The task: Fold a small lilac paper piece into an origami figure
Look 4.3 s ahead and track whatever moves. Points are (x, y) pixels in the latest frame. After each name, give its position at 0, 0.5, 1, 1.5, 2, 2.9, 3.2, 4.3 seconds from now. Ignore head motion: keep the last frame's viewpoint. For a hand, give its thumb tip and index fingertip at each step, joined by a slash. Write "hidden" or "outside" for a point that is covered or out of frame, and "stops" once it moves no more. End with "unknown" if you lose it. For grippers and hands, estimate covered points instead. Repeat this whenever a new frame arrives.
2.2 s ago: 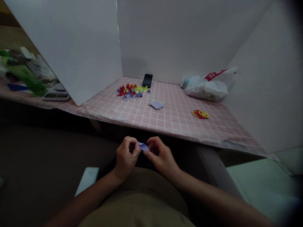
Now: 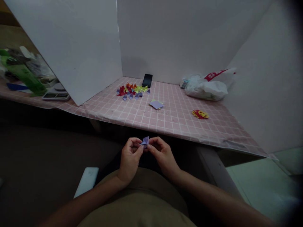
small folded lilac origami paper: (145, 142) (146, 142) (147, 144) (146, 143) (146, 146) (145, 148) stops
left hand: (145, 146)/(141, 143) (145, 145)/(142, 143) (146, 146)/(143, 146) (146, 145)/(141, 140) (146, 149)/(145, 140) (145, 146)/(147, 145) (147, 150)/(147, 145) (145, 146)/(147, 148)

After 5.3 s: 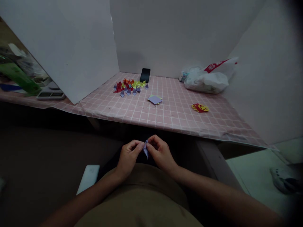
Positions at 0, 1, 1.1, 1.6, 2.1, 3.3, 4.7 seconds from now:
small folded lilac origami paper: (146, 149) (146, 150) (145, 149) (144, 149) (145, 150) (143, 152) (143, 156)

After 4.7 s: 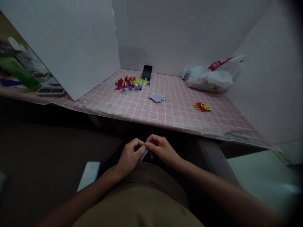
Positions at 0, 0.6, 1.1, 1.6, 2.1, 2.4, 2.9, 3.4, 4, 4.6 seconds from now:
small folded lilac origami paper: (144, 154) (146, 150) (147, 147) (143, 141) (145, 143) (145, 143) (145, 143) (145, 144) (145, 146) (145, 147)
left hand: (146, 145)/(147, 151) (147, 145)/(149, 150) (151, 149)/(150, 147) (146, 143)/(145, 140) (145, 141)/(146, 140) (145, 142)/(146, 141) (145, 141)/(146, 141) (145, 142)/(146, 142) (145, 142)/(146, 144) (145, 143)/(145, 146)

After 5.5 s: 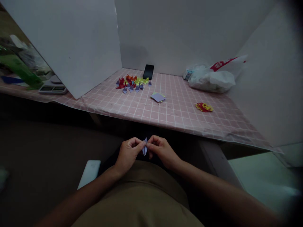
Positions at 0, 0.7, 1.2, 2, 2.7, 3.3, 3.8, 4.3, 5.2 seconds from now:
small folded lilac origami paper: (145, 148) (146, 149) (147, 145) (148, 143) (147, 143) (147, 141) (146, 142) (147, 144) (147, 144)
left hand: (147, 142)/(145, 148) (150, 146)/(148, 149) (149, 148)/(148, 143) (148, 145)/(147, 143) (148, 145)/(148, 139) (146, 143)/(143, 138) (145, 140)/(145, 137) (146, 142)/(144, 143) (146, 141)/(145, 144)
right hand: (145, 144)/(150, 147) (148, 140)/(150, 147) (148, 140)/(151, 144) (149, 137)/(153, 142) (149, 138)/(151, 141) (151, 135)/(153, 140) (148, 140)/(150, 141) (147, 141)/(151, 143) (147, 140)/(150, 144)

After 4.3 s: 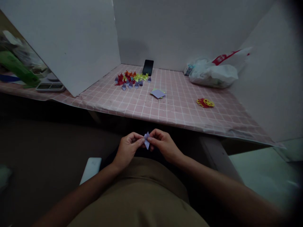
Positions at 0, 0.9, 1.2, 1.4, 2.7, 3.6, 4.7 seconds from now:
right hand: (147, 138)/(151, 140) (146, 137)/(150, 141) (146, 137)/(150, 141) (146, 138)/(150, 142) (146, 139)/(150, 143) (146, 138)/(149, 143) (142, 144)/(147, 149)

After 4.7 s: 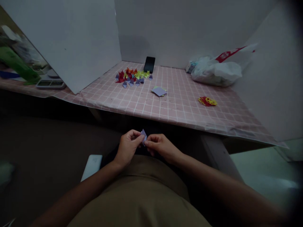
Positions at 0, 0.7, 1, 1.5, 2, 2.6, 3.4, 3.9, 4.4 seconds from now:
small folded lilac origami paper: (144, 137) (143, 137) (145, 138) (147, 139) (146, 144) (146, 142) (145, 139) (146, 143) (146, 142)
left hand: (145, 136)/(143, 137) (143, 135)/(141, 132) (146, 137)/(141, 130) (148, 138)/(148, 142) (148, 140)/(148, 147) (150, 142)/(150, 148) (148, 140)/(148, 145) (148, 143)/(145, 150) (146, 140)/(145, 146)
right hand: (144, 141)/(148, 147) (143, 142)/(148, 145) (146, 138)/(148, 139) (148, 137)/(150, 140) (147, 138)/(150, 140) (147, 137)/(151, 142) (149, 138)/(151, 143) (148, 140)/(149, 140) (149, 138)/(152, 145)

